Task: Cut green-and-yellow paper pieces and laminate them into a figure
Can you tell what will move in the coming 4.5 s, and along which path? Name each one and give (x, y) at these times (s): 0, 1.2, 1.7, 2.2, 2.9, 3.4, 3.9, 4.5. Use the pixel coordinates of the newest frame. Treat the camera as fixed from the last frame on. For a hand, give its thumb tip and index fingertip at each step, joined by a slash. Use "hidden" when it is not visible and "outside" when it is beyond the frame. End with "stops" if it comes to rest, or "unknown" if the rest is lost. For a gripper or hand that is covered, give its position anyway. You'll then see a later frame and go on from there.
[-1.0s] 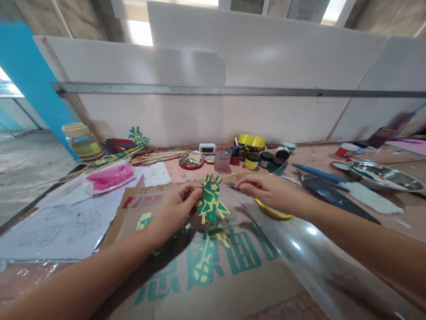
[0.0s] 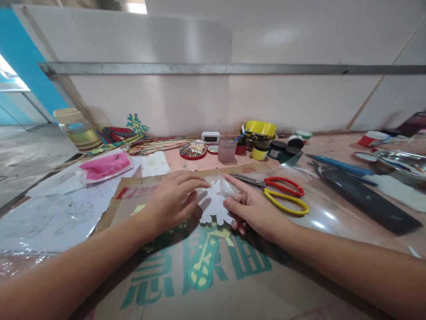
green-and-yellow paper puppet head: (217, 201) (226, 195) (225, 189) (225, 192) (230, 191) (225, 198) (224, 191) (223, 192)
left hand: (199, 197)/(211, 190) (219, 209)/(224, 205) (219, 209)/(226, 205) (220, 212)/(227, 205) (213, 210)/(221, 202) (215, 205)/(220, 205) (222, 209)/(225, 217) (224, 214)/(223, 220)
right hand: (222, 201)/(225, 175) (222, 215)/(225, 179) (221, 211)/(233, 185) (227, 198)/(234, 195) (229, 208)/(222, 205) (226, 209)/(218, 199) (224, 210)/(228, 212) (224, 212)/(229, 214)

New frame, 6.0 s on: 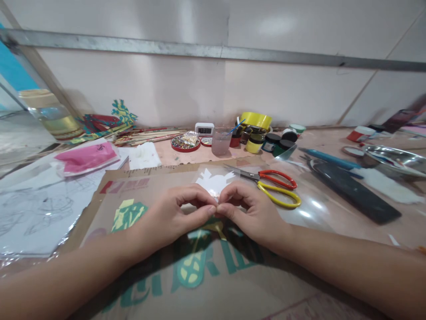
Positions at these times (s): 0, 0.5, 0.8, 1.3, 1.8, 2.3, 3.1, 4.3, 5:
left hand: (214, 208)/(217, 214) (209, 210)/(215, 218) (208, 208)/(218, 216) (210, 208)/(215, 214) (208, 211)/(211, 216) (205, 210)/(214, 216) (207, 214)/(210, 219) stops
right hand: (217, 206)/(221, 207) (216, 210)/(221, 211) (217, 209)/(221, 209) (217, 207)/(222, 207) (216, 210)/(220, 212) (215, 212)/(220, 212) (216, 215)/(221, 215) (219, 216)/(224, 217) (220, 215)/(222, 212)

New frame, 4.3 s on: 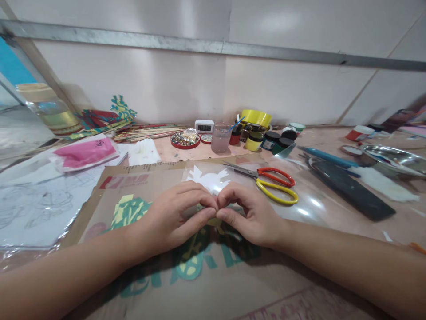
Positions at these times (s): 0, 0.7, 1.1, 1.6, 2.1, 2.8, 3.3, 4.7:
green-and-yellow paper puppet head: (210, 182) (209, 181) (208, 178) (207, 176) (204, 179) (207, 177) (207, 182) (196, 181)
left hand: (211, 209)/(215, 216) (209, 209)/(213, 214) (205, 208)/(206, 212) (203, 202)/(203, 206) (189, 171)/(188, 179) (206, 198)/(208, 187) (196, 175)/(190, 182) (125, 130)/(118, 122)
right hand: (217, 211)/(222, 212) (218, 210)/(220, 207) (213, 215)/(213, 199) (216, 207)/(209, 173) (219, 198)/(217, 161) (212, 190)/(214, 189) (211, 185)/(218, 189) (214, 186)/(210, 167)

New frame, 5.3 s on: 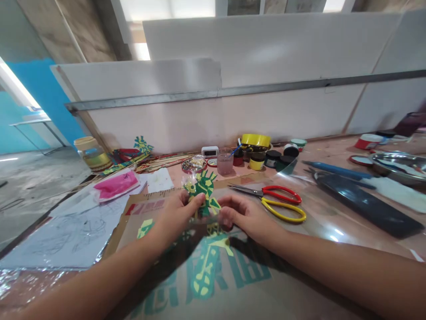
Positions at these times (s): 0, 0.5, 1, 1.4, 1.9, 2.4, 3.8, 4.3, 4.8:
green-and-yellow paper puppet head: (203, 192) (205, 196) (212, 214) (214, 216) (214, 212) (213, 207) (215, 204) stops
left hand: (207, 193)/(198, 206) (209, 198)/(201, 183) (225, 227)/(225, 210) (217, 214)/(222, 213) (222, 216)/(225, 221) (222, 219)/(223, 224) (220, 219)/(223, 225) (218, 215)/(223, 225) (221, 218)/(223, 224)
right hand: (217, 210)/(219, 209) (224, 204)/(223, 212) (225, 207)/(227, 207) (221, 217)/(221, 206) (221, 217)/(225, 212) (221, 217)/(227, 215) (223, 220)/(228, 221) stops

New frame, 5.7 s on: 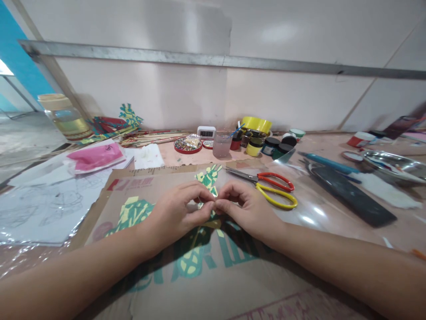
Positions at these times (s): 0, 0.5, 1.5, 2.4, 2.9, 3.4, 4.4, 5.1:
green-and-yellow paper puppet head: (208, 183) (208, 184) (208, 183) (208, 183) (206, 185) (205, 185) (206, 182) (192, 177)
left hand: (212, 204)/(214, 208) (208, 201)/(214, 208) (212, 201)/(214, 206) (213, 204)/(213, 209) (208, 201)/(213, 208) (214, 201)/(215, 209) (210, 200)/(208, 204) (163, 144)/(165, 149)
right hand: (214, 202)/(220, 204) (214, 202)/(219, 204) (215, 201)/(220, 204) (216, 203)/(222, 206) (216, 201)/(219, 203) (217, 202)/(220, 201) (214, 207)/(215, 196) (213, 197)/(211, 177)

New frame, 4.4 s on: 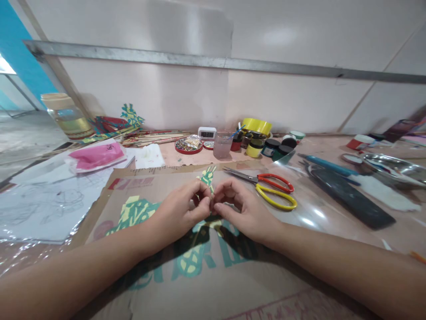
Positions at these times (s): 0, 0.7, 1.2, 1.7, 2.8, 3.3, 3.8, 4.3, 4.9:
green-and-yellow paper puppet head: (206, 182) (193, 177) (187, 182) (187, 183) (188, 134) (186, 130) (182, 115) (183, 123) (183, 123)
scissors with red and yellow handles: (265, 187) (265, 187) (265, 187) (265, 187) (264, 187) (254, 169) (241, 197) (247, 213) (244, 210)
left hand: (210, 199)/(208, 204) (165, 144)/(166, 149) (118, 147)/(114, 147) outside (197, 152)/(179, 160) (184, 140)/(171, 154) (183, 141)/(166, 145) (188, 145)/(167, 151) (188, 149)/(174, 154)
right hand: (214, 206)/(216, 196) (214, 197)/(211, 177) (212, 198)/(209, 182) (211, 199)/(208, 184) (272, 191)/(262, 186) (241, 169)/(233, 156) (231, 215)/(215, 194) (238, 224)/(216, 204) (231, 218)/(219, 206)

